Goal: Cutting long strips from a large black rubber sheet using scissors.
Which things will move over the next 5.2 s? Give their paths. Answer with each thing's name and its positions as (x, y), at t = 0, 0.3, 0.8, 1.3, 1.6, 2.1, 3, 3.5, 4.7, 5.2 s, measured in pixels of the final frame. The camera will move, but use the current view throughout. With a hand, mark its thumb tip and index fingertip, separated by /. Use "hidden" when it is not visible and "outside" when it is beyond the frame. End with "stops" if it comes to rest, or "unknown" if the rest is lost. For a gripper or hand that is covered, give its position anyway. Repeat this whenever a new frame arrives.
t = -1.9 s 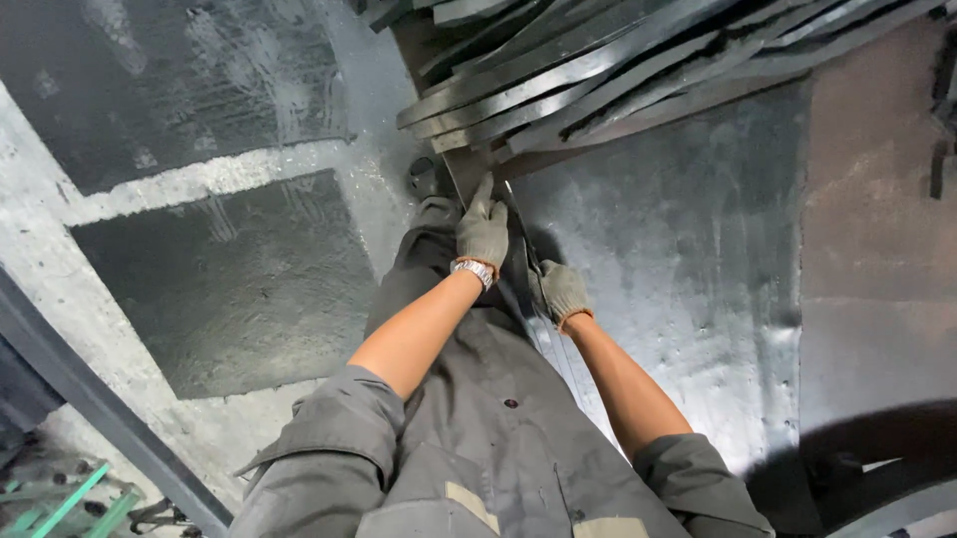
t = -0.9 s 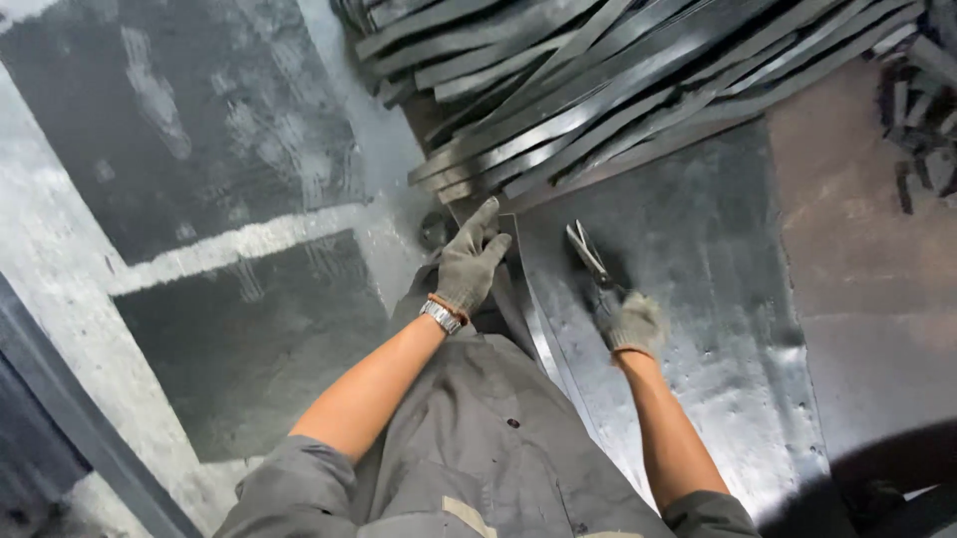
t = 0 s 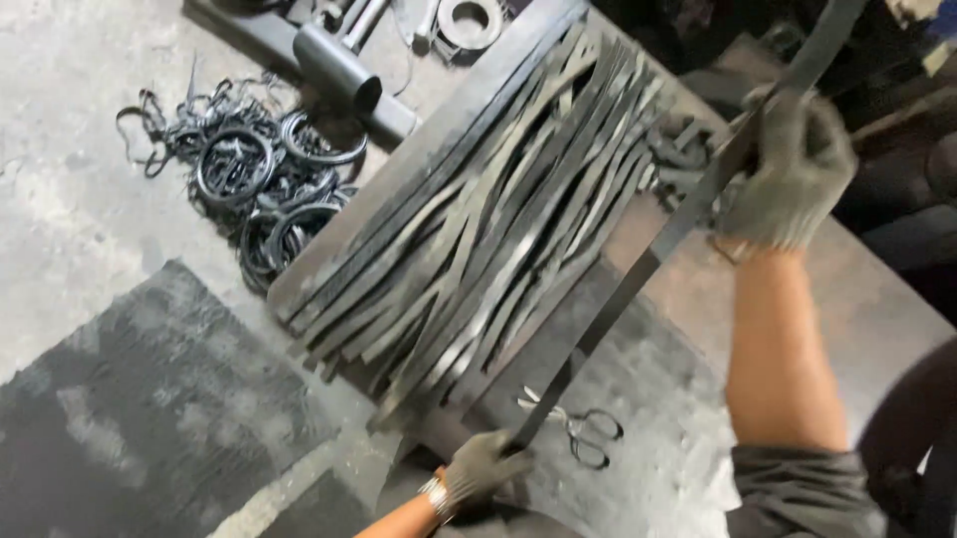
black-handled scissors: (573, 424) (573, 424) (567, 405) (560, 423) (521, 537) outside outside outside outside outside
long black rubber strip: (646, 269) (619, 153) (522, 214) (522, 214) (522, 214) hidden hidden hidden hidden hidden
left hand: (532, 457)/(527, 453) (459, 384)/(456, 385) (446, 347)/(442, 358) (407, 431)/(390, 427) (563, 534)/(542, 520) outside outside outside outside outside
right hand: (785, 94)/(756, 109) outside (549, 367)/(576, 349) (574, 442)/(583, 439) outside outside outside outside outside outside

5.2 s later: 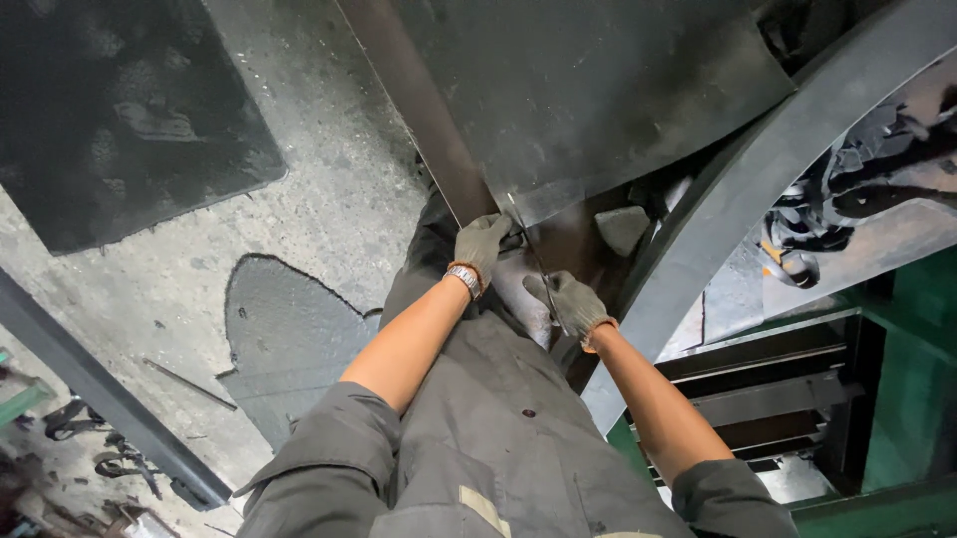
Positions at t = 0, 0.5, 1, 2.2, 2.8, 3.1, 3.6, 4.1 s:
black-handled scissors: (537, 260) (537, 260) (539, 262) (524, 230) (517, 204) (512, 202) (511, 204) (510, 170)
long black rubber strip: hidden hidden hidden (506, 210) (502, 202) (495, 197) (490, 189) (493, 188)
left hand: (506, 217)/(511, 217) (508, 217)/(512, 218) (505, 210)/(509, 212) (493, 182)/(468, 155) (492, 183)/(472, 157) (473, 144)/(447, 115) (469, 130)/(447, 113) (472, 143)/(445, 114)
right hand: (526, 283)/(547, 283) (535, 288)/(553, 295) (529, 283)/(549, 291) (524, 257)/(541, 262) (517, 222)/(526, 236) (509, 227)/(520, 234) (518, 227)/(528, 232) (518, 200)/(525, 204)

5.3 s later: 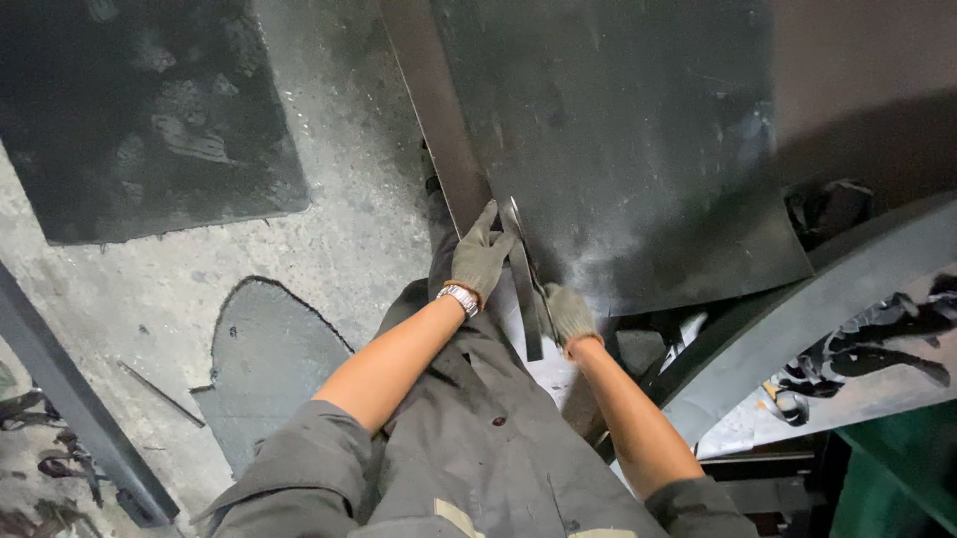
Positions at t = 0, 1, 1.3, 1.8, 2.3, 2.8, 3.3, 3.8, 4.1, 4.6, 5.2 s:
black-handled scissors: (532, 269) (520, 241) (519, 226) (516, 211) (512, 211) (505, 179) (505, 181) (502, 176) (499, 172) (492, 139) (486, 137)
long black rubber strip: (525, 299) (511, 276) (506, 262) (502, 251) (504, 255) (495, 234) (489, 230) (491, 231) (489, 228) (483, 204) (485, 198)
left hand: (511, 237)/(492, 204) (497, 176)/(475, 159) (496, 190)/(474, 162) (484, 153)/(462, 121) (483, 131)/(462, 119) (480, 145)/(463, 122) (480, 146)/(462, 122) (469, 109)/(448, 78) (466, 101)/(446, 75) (468, 99)/(449, 75) (454, 57)/(431, 27)
right hand: (533, 290)/(544, 300) (521, 262)/(531, 271) (516, 243)/(531, 258) (511, 232)/(526, 243) (509, 232)/(525, 241) (500, 196)/(517, 210) (499, 197)/(519, 212) (498, 198)/(514, 210) (496, 195)/(511, 208) (486, 157)/(505, 181) (483, 156)/(499, 175)

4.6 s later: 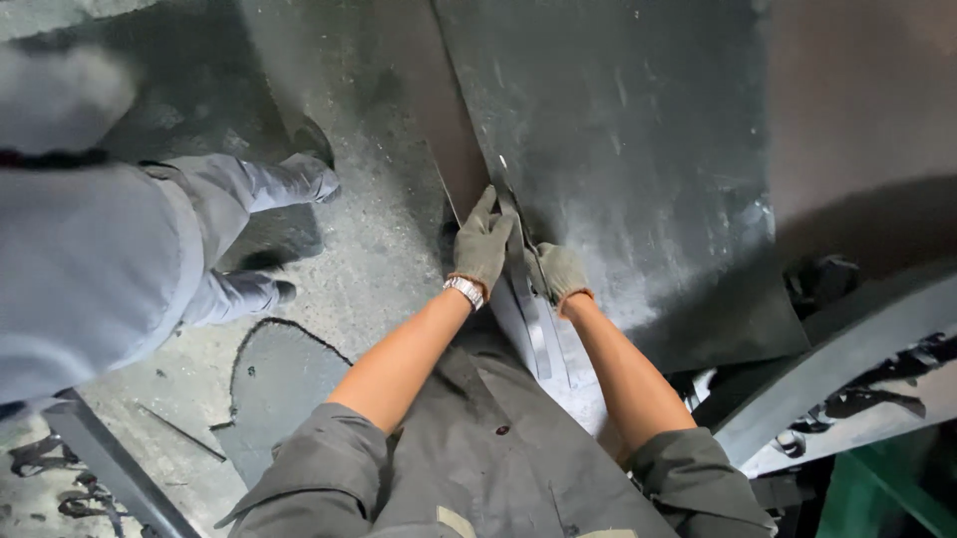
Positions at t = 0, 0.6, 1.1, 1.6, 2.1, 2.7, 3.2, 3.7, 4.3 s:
black-handled scissors: (525, 233) (520, 232) (517, 228) (510, 201) (512, 201) (511, 198) (502, 160) (499, 163) (493, 128)
long black rubber strip: (526, 306) (530, 304) (531, 296) (529, 289) (527, 286) (523, 284) (512, 262) (509, 250) (509, 238)
left hand: (511, 217)/(490, 189) (495, 177)/(471, 146) (495, 171)/(473, 141) (496, 172)/(474, 145) (489, 149)/(465, 112) (486, 146)/(463, 115) (486, 135)/(462, 108) (473, 90)/(447, 55) (471, 85)/(448, 61)
right hand: (522, 253)/(536, 268) (519, 252)/(532, 264) (515, 252)/(531, 263) (509, 220)/(522, 232) (507, 219)/(522, 231) (508, 220)/(521, 234) (498, 178)/(512, 199) (499, 183)/(513, 197) (488, 147)/(503, 168)

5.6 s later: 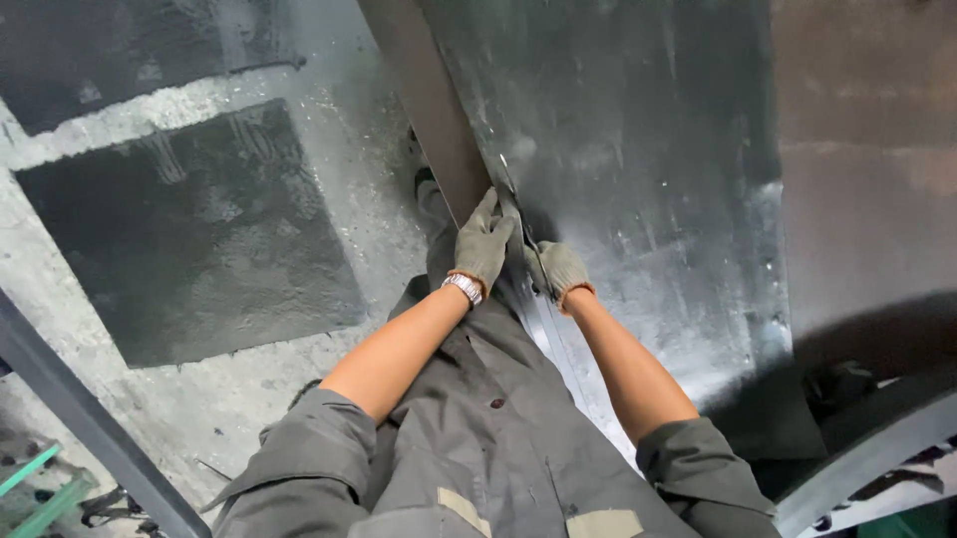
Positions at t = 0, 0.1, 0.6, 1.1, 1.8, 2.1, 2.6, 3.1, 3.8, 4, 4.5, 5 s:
black-handled scissors: (526, 232) (527, 232) (521, 228) (515, 202) (510, 195) (509, 194) (505, 167) (500, 163) (493, 132) (487, 131) (483, 122) (473, 96)
long black rubber strip: (553, 342) (553, 335) (537, 313) (527, 301) (525, 290) (522, 287) (522, 276) (519, 275) (507, 242) (508, 249) (504, 230) (499, 204)
left hand: (511, 217)/(490, 190) (512, 214)/(488, 188) (495, 169)/(474, 148) (494, 171)/(474, 150) (477, 122)/(458, 108) (475, 131)/(454, 111) (467, 96)/(443, 71) (465, 97)/(445, 74) (446, 48)/(423, 15) (444, 37)/(422, 14) (441, 32)/(420, 11) (430, 3)/outside
right hand: (523, 253)/(538, 263) (518, 246)/(535, 258) (517, 250)/(532, 261) (511, 220)/(525, 234) (509, 217)/(522, 230) (506, 210)/(521, 224) (501, 185)/(517, 198) (498, 183)/(514, 196) (490, 153)/(507, 168) (487, 155)/(503, 168) (476, 135)/(496, 161) (472, 116)/(493, 135)

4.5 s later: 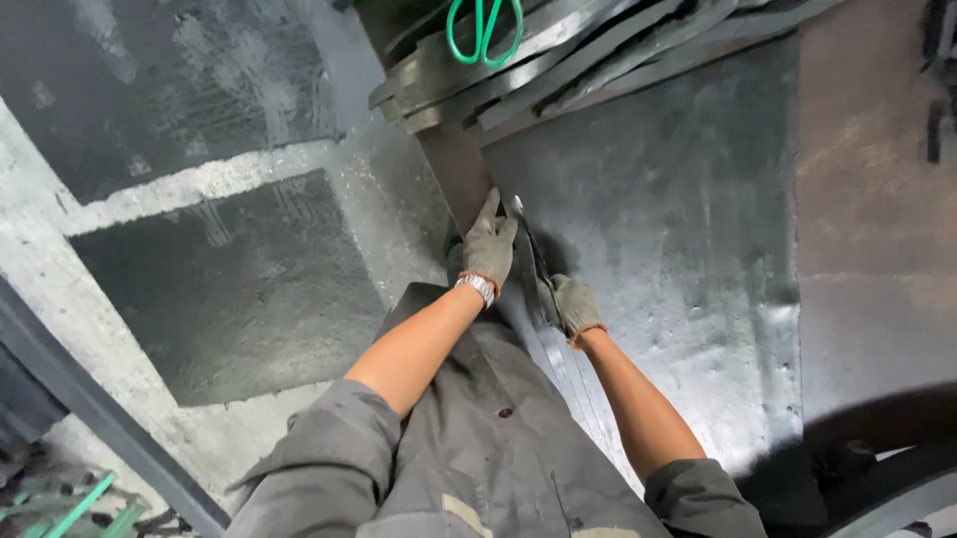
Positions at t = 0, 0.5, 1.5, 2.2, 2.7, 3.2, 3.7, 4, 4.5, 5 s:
black-handled scissors: (540, 266) (530, 243) (521, 216) (597, 229) (605, 240) (613, 250) (613, 250) (616, 233) (578, 257) hidden
long black rubber strip: (564, 374) (559, 348) (546, 338) (529, 337) (599, 376) outside outside outside stops
green-handled scissors: (486, 21) (486, 21) (486, 21) (486, 21) (486, 21) (486, 21) (486, 21) (486, 21) (484, 9) outside
left hand: (513, 218)/(492, 191) (504, 192)/(479, 164) (498, 194)/(482, 166) (496, 209)/(491, 175) (660, 201)/(681, 160) (577, 224)/(560, 224) (549, 19)/(541, 40) (492, 50)/(475, 73) outside outside
right hand: (534, 278)/(548, 292) (530, 261)/(545, 269) (519, 235)/(533, 242) (576, 264)/(603, 270) (643, 253)/(655, 237) unknown

